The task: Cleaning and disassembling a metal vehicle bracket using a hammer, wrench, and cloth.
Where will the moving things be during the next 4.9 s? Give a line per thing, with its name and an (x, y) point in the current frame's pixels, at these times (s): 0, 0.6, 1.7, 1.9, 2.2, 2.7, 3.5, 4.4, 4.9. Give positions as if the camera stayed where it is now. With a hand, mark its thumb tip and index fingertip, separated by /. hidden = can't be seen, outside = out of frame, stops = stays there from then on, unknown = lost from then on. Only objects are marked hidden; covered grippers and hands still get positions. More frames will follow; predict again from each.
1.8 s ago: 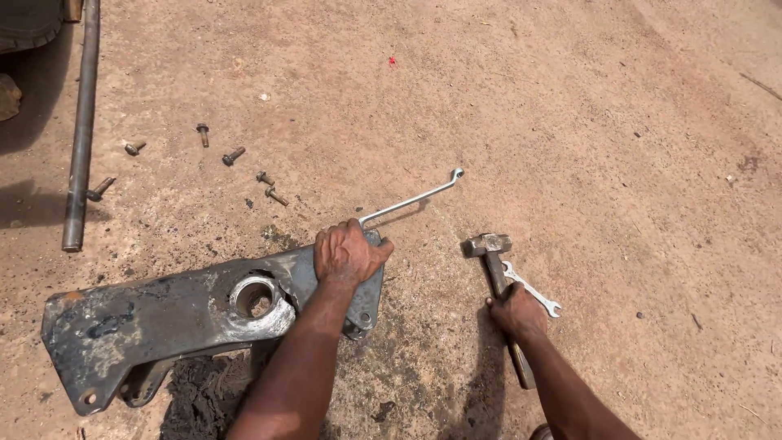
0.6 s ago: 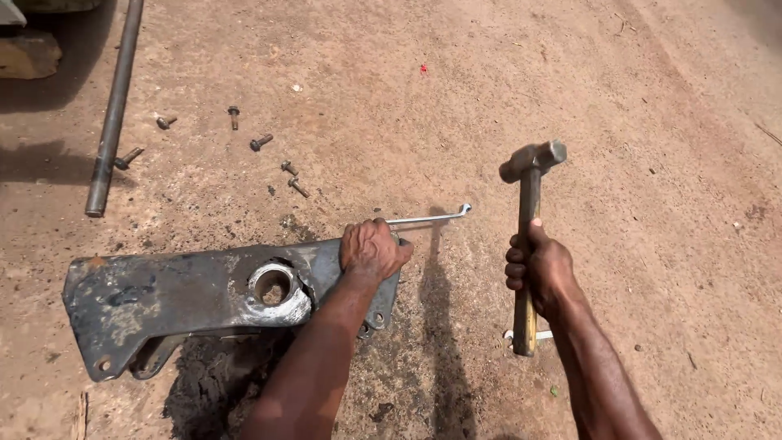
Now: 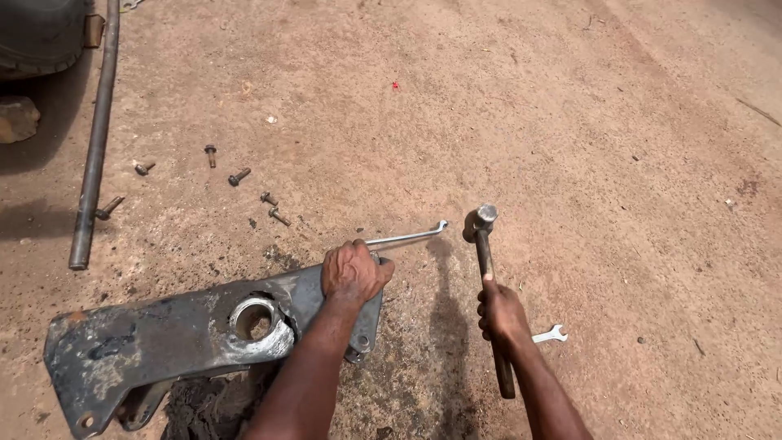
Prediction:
wooden-handled sledge hammer: (491, 284) (470, 277) (470, 277) (470, 277) (478, 322) (538, 189) (534, 172) (499, 265) (499, 265)
long offset ring wrench: (404, 237) (394, 245) (403, 232) (409, 226) (415, 223) (421, 217) (407, 230) (392, 248) (394, 241)
left hand: (391, 263)/(360, 254) (383, 269)/(350, 258) (379, 271)/(349, 260) (383, 267)/(352, 258) (390, 263)/(358, 254) (394, 253)/(367, 254) (395, 259)/(363, 254) (382, 270)/(353, 259) (376, 270)/(351, 256)
right hand: (485, 280)/(480, 298) (416, 236)/(408, 245) (427, 217)/(417, 223) (454, 247)/(464, 253) (466, 337)/(485, 340) (546, 228)/(510, 234) (520, 207)/(496, 230) (411, 241)/(400, 245) (417, 230)/(406, 232)

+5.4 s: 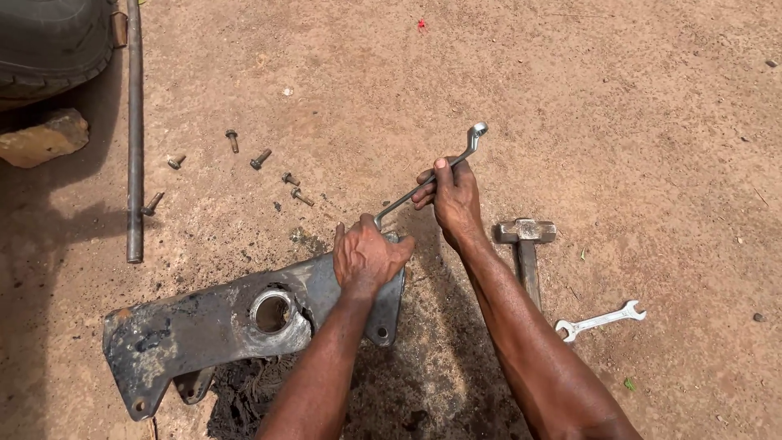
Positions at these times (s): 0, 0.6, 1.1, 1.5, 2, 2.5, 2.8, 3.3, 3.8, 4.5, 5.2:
wooden-handled sledge hammer: (529, 275) (529, 275) (557, 281) (456, 278) (439, 250) (538, 82) (483, 276) (463, 263) (540, 287) (553, 290) (553, 290)
long offset ring wrench: (426, 182) (430, 180) (440, 166) (443, 163) (452, 173) (452, 178) (451, 187) (427, 195) (437, 203) (431, 198) (429, 172)
left hand: (406, 245)/(370, 232) (413, 234)/(376, 233) (425, 238)/(387, 220) (435, 235)/(386, 205) (427, 234)/(397, 220) (431, 240)/(395, 227) (440, 233)/(393, 211) (429, 237)/(390, 221) (425, 239)/(381, 216) (409, 251)/(368, 219) (414, 248)/(371, 222)
right hand: (441, 163)/(433, 171) (460, 184)/(474, 181) (564, 276)/(573, 285) (555, 225)/(527, 247) (506, 192)/(514, 228) (592, 174)/(553, 184) (528, 224)/(510, 252) (514, 210)/(500, 237) (523, 260)/(541, 264) (452, 180)/(440, 184) (435, 153)/(427, 166)

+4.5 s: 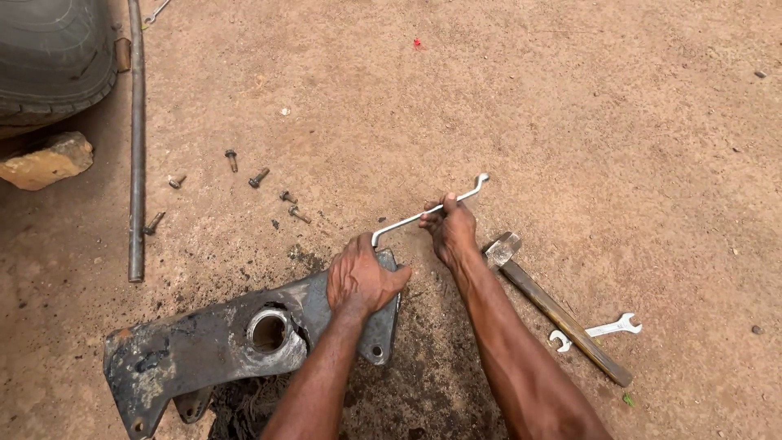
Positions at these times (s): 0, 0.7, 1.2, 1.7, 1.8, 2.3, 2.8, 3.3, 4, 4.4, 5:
wooden-handled sledge hammer: (550, 306) (550, 306) (550, 306) (543, 296) (535, 312) (166, 210) hidden (431, 274) (507, 325) (521, 283) (521, 283)
long offset ring wrench: (430, 211) (427, 186) (437, 185) (445, 180) (449, 182) (452, 176) (459, 198) (438, 213) (437, 220) (429, 224) (428, 192)
left hand: (408, 265)/(368, 233) (413, 262)/(371, 236) (425, 256)/(381, 237) (435, 251)/(392, 226) (438, 251)/(396, 226) (430, 252)/(391, 219) (432, 255)/(390, 223) (419, 255)/(390, 239) (416, 255)/(382, 238) stops
right hand: (451, 192)/(439, 196) (432, 167)/(425, 180) (479, 213)/(498, 202) (556, 291)/(568, 299) (551, 291)/(554, 299) (516, 183)/(509, 202) (589, 174)/(532, 203) (581, 181)/(543, 217) (530, 303)/(549, 310) (446, 213)/(434, 220) (427, 181)/(422, 189)

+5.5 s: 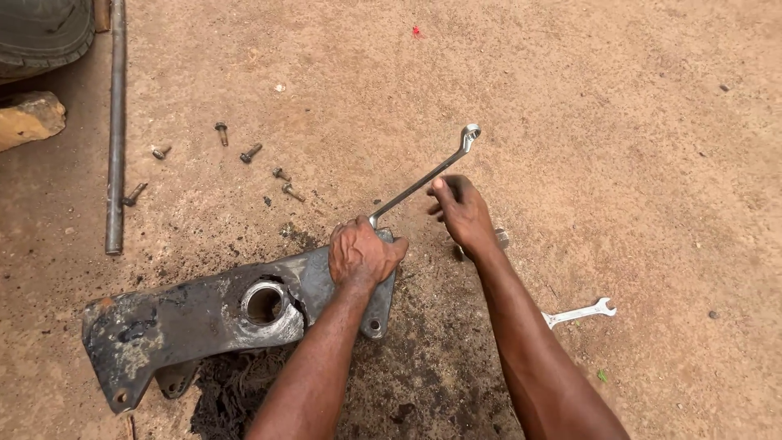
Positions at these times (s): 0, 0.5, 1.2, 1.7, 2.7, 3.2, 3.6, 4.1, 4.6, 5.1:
wooden-handled sledge hammer: (499, 241) (514, 298) (422, 257) (431, 138) (507, 310) (461, 381) stops
long offset ring wrench: (422, 182) (439, 171) (445, 181) (446, 185) (436, 201) (441, 204) (427, 203) (400, 243) (377, 236) (385, 223)
left hand: (402, 245)/(365, 231) (423, 246)/(378, 209) (414, 244)/(384, 215) (422, 250)/(385, 213) (421, 241)/(385, 218) (429, 242)/(389, 216) (428, 243)/(390, 218) (383, 275)/(345, 254) (370, 288)/(316, 262) (377, 287)/(327, 262)
right hand: (441, 184)/(445, 189) (518, 287)/(531, 297) (499, 195)/(493, 227) (547, 175)/(515, 204) (500, 305)/(515, 321) (445, 165)/(479, 171) (410, 177)/(438, 164) (427, 249)/(423, 231) (406, 222)/(412, 222) (404, 201)/(421, 198)

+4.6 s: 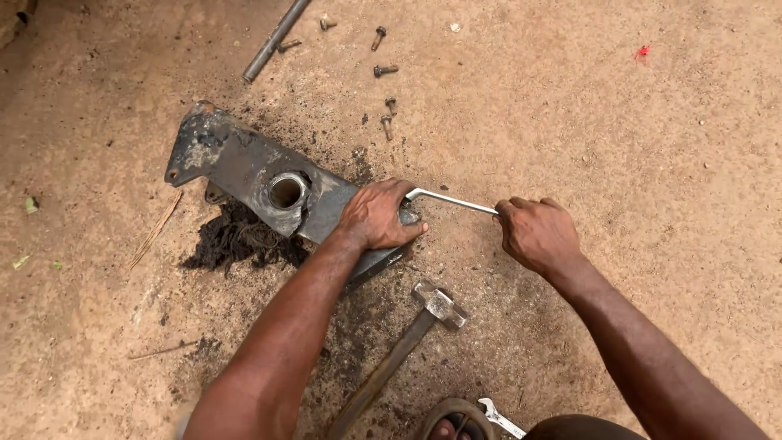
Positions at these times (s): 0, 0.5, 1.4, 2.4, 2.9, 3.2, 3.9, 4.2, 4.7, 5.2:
long offset ring wrench: (468, 204) (481, 199) (506, 220) (482, 229) (493, 194) (507, 202) (514, 225) (498, 224) (496, 228) (492, 224)
left hand: (426, 233)/(411, 184) (431, 237)/(417, 189) (450, 229)/(430, 200) (438, 237)/(427, 203) (446, 234)/(426, 196) (451, 232)/(430, 195) (457, 232)/(434, 205) (451, 229)/(437, 202) (445, 232)/(430, 203) (443, 234)/(434, 197)
right hand: (500, 214)/(508, 219) (511, 195)/(530, 206) (598, 118)/(590, 150) (488, 238)/(493, 235) (508, 186)/(524, 207) (491, 195)/(519, 211) (517, 118)/(537, 143) (571, 147)/(590, 136) (600, 182)/(649, 157) (492, 231)/(496, 224)

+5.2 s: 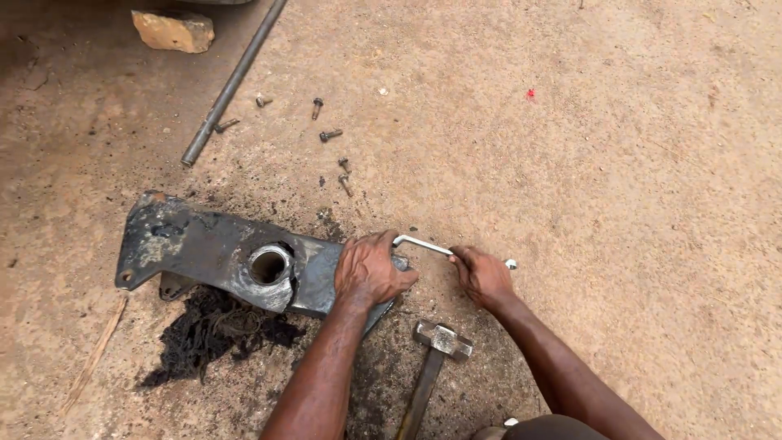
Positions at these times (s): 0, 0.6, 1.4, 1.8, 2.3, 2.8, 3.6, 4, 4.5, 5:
long offset ring wrench: (450, 252) (453, 226) (480, 246) (457, 258) (460, 243) (445, 215) (518, 191) (453, 244) (452, 255) (456, 244)
right hand: (450, 258)/(450, 251) (450, 227)/(472, 231) (484, 172)/(501, 188) (488, 215)/(510, 189) (460, 244)/(460, 247) (443, 213)/(464, 222) (203, 182)/(307, 188) (478, 193)/(489, 181) (503, 219)/(528, 199) (444, 246)/(448, 246)

